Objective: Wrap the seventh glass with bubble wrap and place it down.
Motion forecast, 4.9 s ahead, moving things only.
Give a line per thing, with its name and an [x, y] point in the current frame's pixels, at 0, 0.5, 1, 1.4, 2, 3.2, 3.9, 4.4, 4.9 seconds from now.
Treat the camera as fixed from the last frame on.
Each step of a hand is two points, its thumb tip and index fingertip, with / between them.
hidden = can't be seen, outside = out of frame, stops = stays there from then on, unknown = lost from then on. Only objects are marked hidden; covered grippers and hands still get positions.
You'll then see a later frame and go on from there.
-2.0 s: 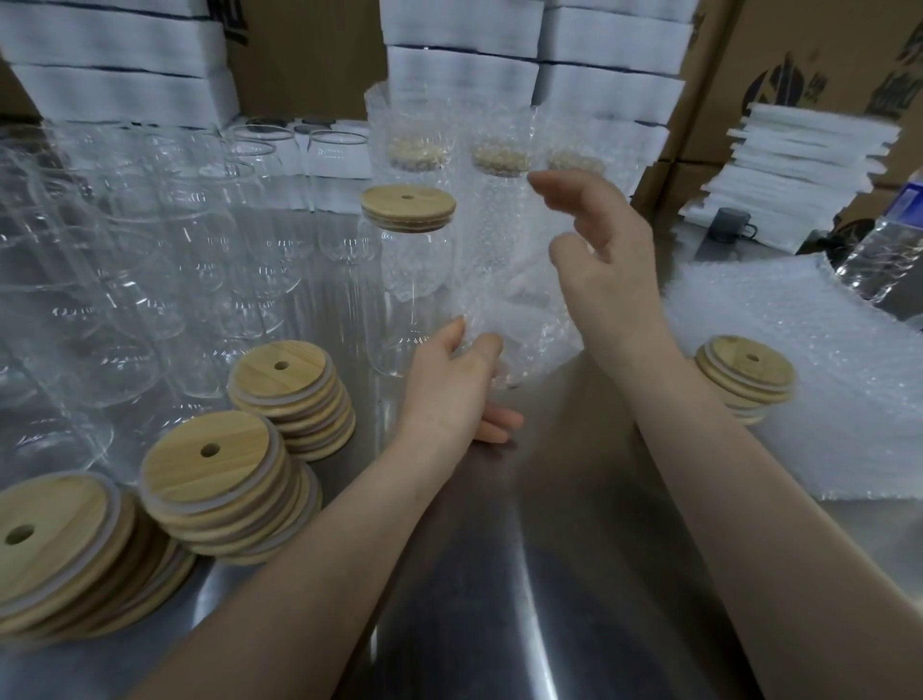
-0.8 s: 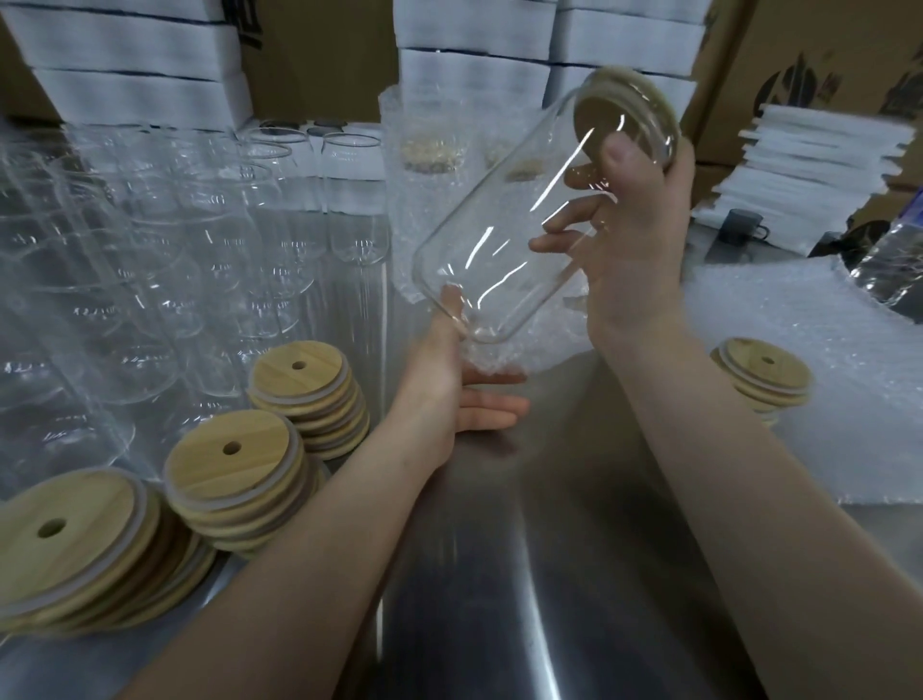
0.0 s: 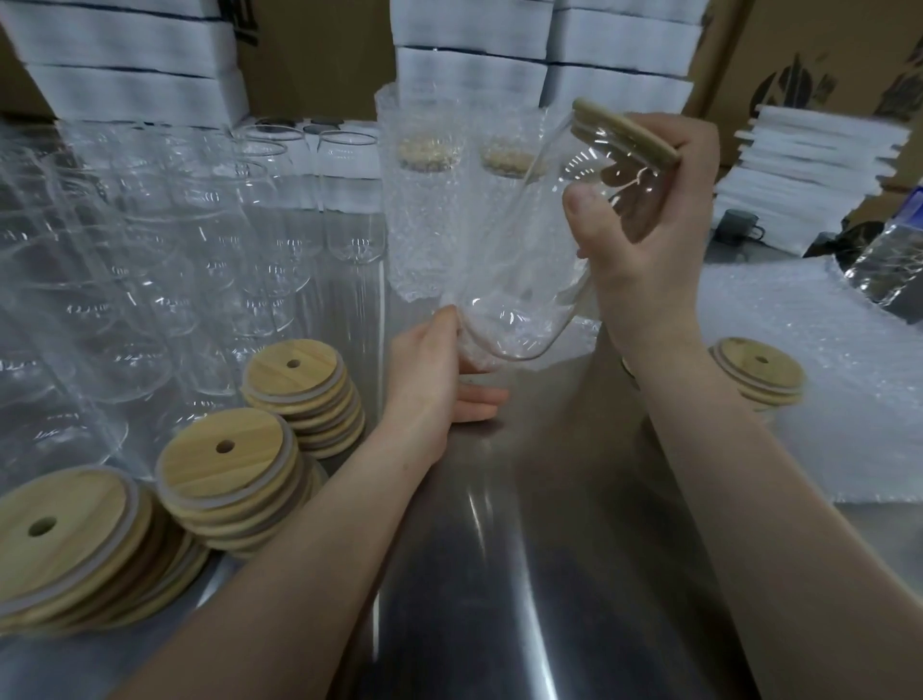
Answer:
glass with wooden lid: [560, 238] [549, 220] [535, 230] [554, 224] [516, 242] [503, 251] [489, 281] [493, 292] [482, 293]
bubble wrap pouch: [522, 325] [519, 318] [512, 316] [518, 301] [503, 304] [502, 295] [491, 310] [497, 312] [485, 309]
left hand: [463, 316]/[483, 330] [539, 348]/[472, 293] [488, 342]/[451, 277] [463, 314]/[467, 267] [539, 326]/[441, 232] [517, 333]/[461, 280] [522, 319]/[442, 263] [526, 324]/[439, 257] [520, 337]/[448, 276]
right hand: [569, 177]/[622, 132] [565, 172]/[624, 131] [528, 194]/[598, 132] [551, 189]/[612, 137] [500, 227]/[545, 148] [498, 239]/[535, 152] [476, 265]/[495, 195] [478, 254]/[495, 184] [509, 274]/[484, 183]

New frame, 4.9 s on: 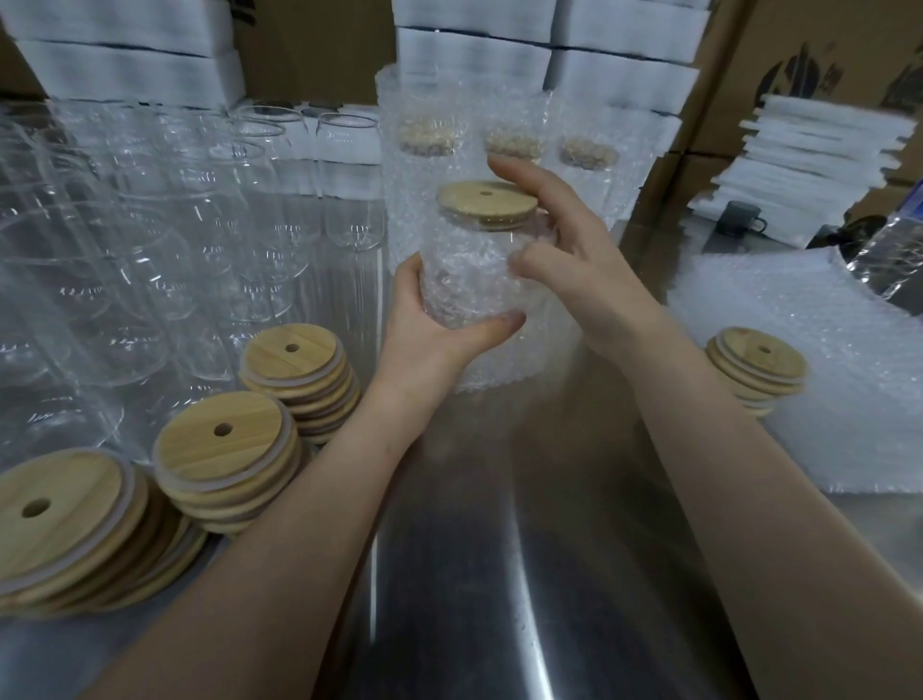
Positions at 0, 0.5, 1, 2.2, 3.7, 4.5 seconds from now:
glass with wooden lid: [483, 280] [489, 283] [493, 284] [480, 294] [504, 270] [609, 244]
bubble wrap pouch: [486, 296] [493, 271] [491, 254] [480, 279] [501, 267] [603, 239]
left hand: [522, 324]/[449, 262] [521, 310]/[451, 241] [471, 253]/[451, 238] [408, 209]/[390, 228] [449, 264]/[472, 214] [478, 336]/[511, 321]
right hand: [512, 259]/[487, 166] [579, 199]/[576, 160] [592, 214]/[564, 150] [541, 184]/[565, 219] [460, 247]/[532, 196] [577, 197]/[665, 193]

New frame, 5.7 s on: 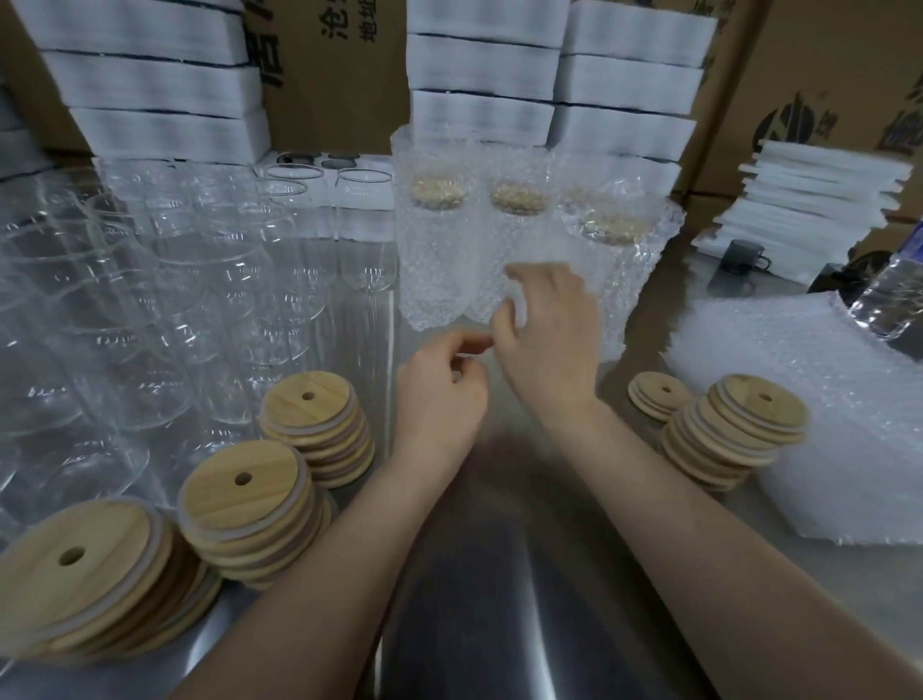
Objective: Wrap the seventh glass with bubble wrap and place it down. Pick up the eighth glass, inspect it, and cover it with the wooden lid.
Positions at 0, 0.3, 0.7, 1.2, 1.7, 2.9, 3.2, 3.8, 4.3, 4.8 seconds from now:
clear drinking glass: [366, 231] [366, 231] [366, 231] [374, 232] [369, 241] [521, 313] [510, 318] [476, 317] [474, 331] [478, 330]
left hand: [464, 361]/[494, 339] [428, 244]/[432, 217] [376, 199]/[373, 161] [378, 209]/[369, 174] [362, 216]/[371, 223] [481, 294]/[443, 253] [501, 356]/[464, 303] [488, 339]/[444, 306] [473, 326]/[446, 302] [493, 332]/[454, 304]
right hand: [511, 299]/[516, 264] [500, 352]/[484, 348] [499, 351]/[479, 350] [498, 353]/[480, 351] [502, 353]/[483, 352] [558, 306]/[488, 319] [507, 340]/[499, 313] [520, 315]/[499, 308] [484, 311]/[491, 299] [532, 288]/[480, 294]

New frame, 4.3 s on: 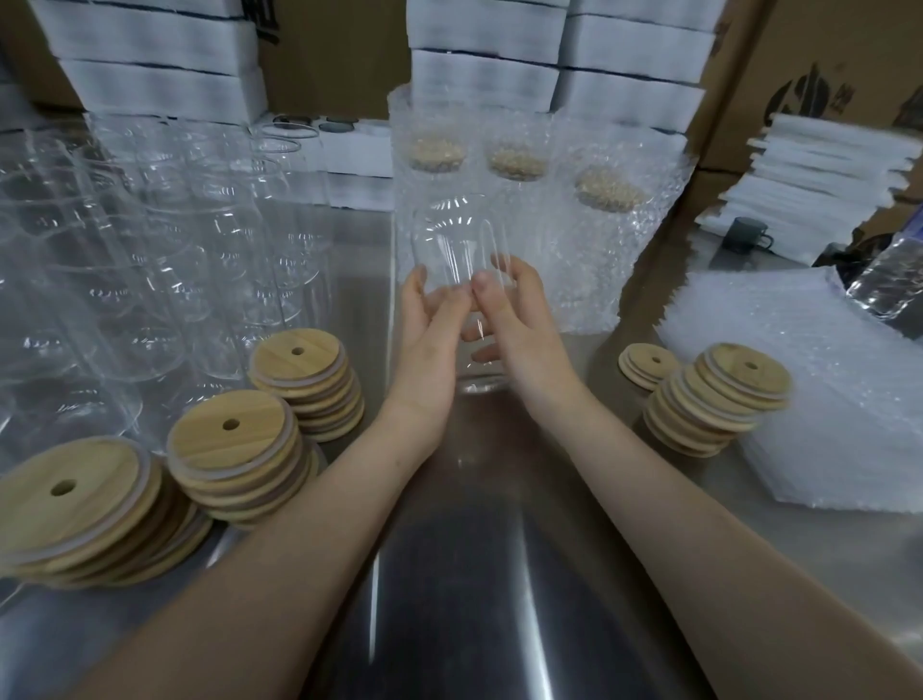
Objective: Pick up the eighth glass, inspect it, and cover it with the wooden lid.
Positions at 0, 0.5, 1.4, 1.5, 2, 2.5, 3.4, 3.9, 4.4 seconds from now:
clear drinking glass: [464, 293] [469, 292] [465, 304] [476, 301] [483, 306] stops
left hand: [463, 288]/[438, 264] [483, 294]/[446, 267] [506, 285]/[434, 254] [502, 284]/[444, 254] [462, 273]/[466, 278] [528, 299]/[452, 262] [434, 278]/[448, 264] [499, 284]/[454, 268] [439, 269]/[454, 258]
right hand: [474, 271]/[484, 263] [525, 251]/[472, 257] [517, 255]/[468, 268] [526, 251]/[470, 269] [529, 256]/[469, 277] [529, 255]/[485, 267] [541, 246]/[483, 271] [547, 231]/[489, 248] [540, 249]/[491, 258]

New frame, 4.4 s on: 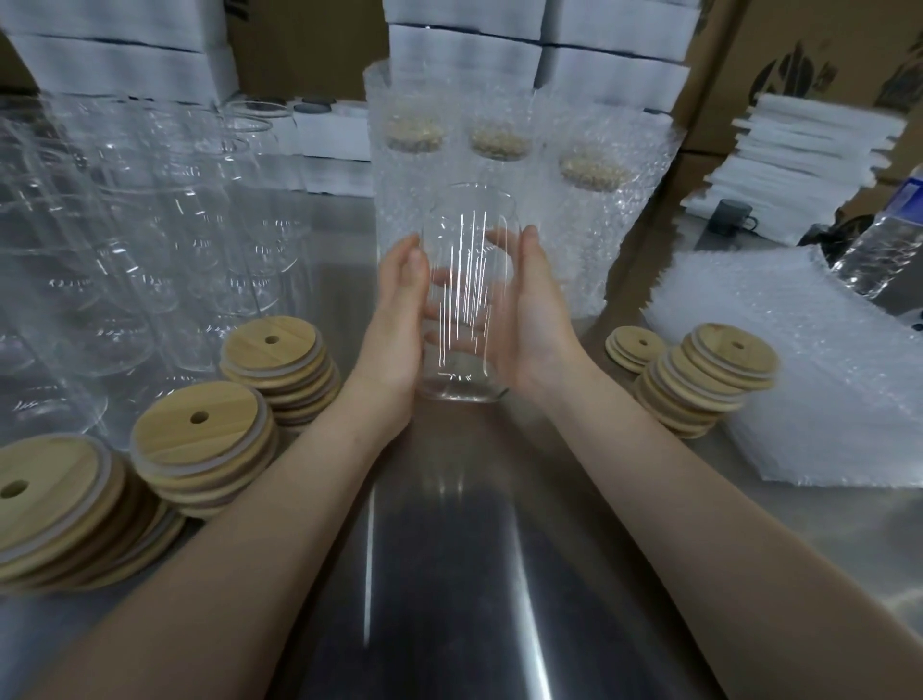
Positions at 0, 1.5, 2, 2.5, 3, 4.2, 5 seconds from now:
clear drinking glass: [470, 292] [461, 290] [431, 288] [460, 292] [462, 263] [469, 281] [460, 273]
left hand: [418, 252]/[435, 241] [420, 241]/[510, 282] [401, 247]/[502, 278] [481, 252]/[468, 262] [505, 323]/[434, 225] [480, 318]/[432, 230] [481, 331]/[428, 234]
right hand: [523, 230]/[473, 240] [539, 237]/[496, 248] [543, 238]/[498, 248] [524, 213]/[474, 222] [524, 201]/[466, 189] [437, 279]/[475, 236] [509, 255]/[480, 212]

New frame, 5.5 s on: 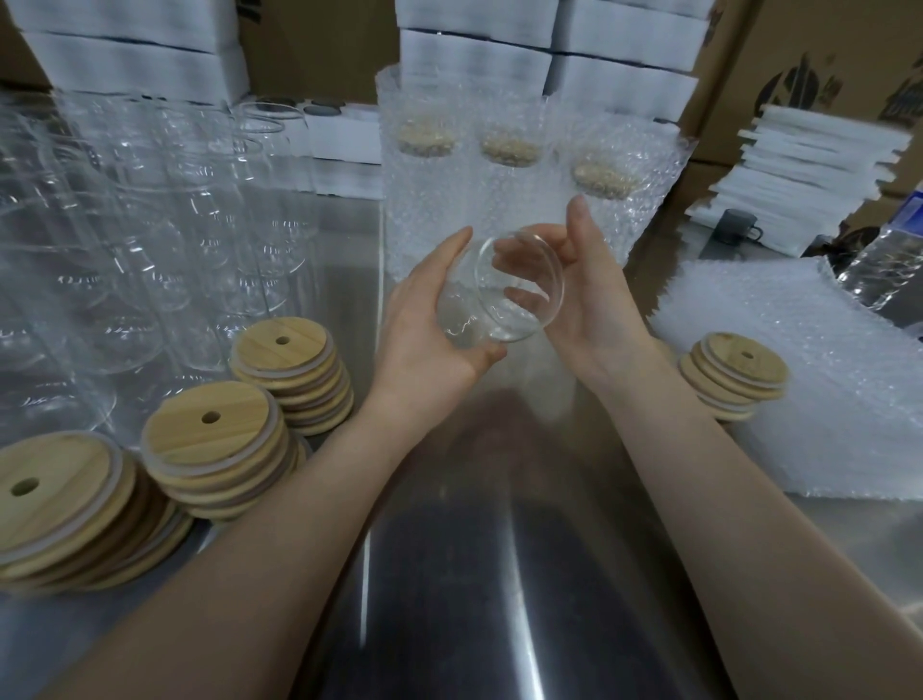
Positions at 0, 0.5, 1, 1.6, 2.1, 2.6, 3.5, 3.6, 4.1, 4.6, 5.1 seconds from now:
clear drinking glass: [499, 289] [444, 278] [437, 282] [444, 282] [458, 294] [439, 285] [447, 290] [440, 284] stops
left hand: [510, 344]/[469, 234] [397, 231]/[454, 270] [376, 230]/[473, 249] [398, 237]/[491, 254] [411, 235]/[503, 264] [391, 234]/[477, 258] [415, 234]/[482, 268] [425, 231]/[463, 262] [489, 312]/[402, 232] [488, 318]/[406, 235] [482, 314]/[396, 232]
right hand: [561, 206]/[511, 243] [528, 236]/[496, 235] [426, 350]/[444, 215] [411, 344]/[447, 220] [456, 247]/[482, 245] [460, 315]/[454, 228] [506, 233]/[497, 257] [513, 236]/[497, 255] [521, 304]/[505, 322] [571, 296]/[573, 309] [565, 327]/[574, 317]

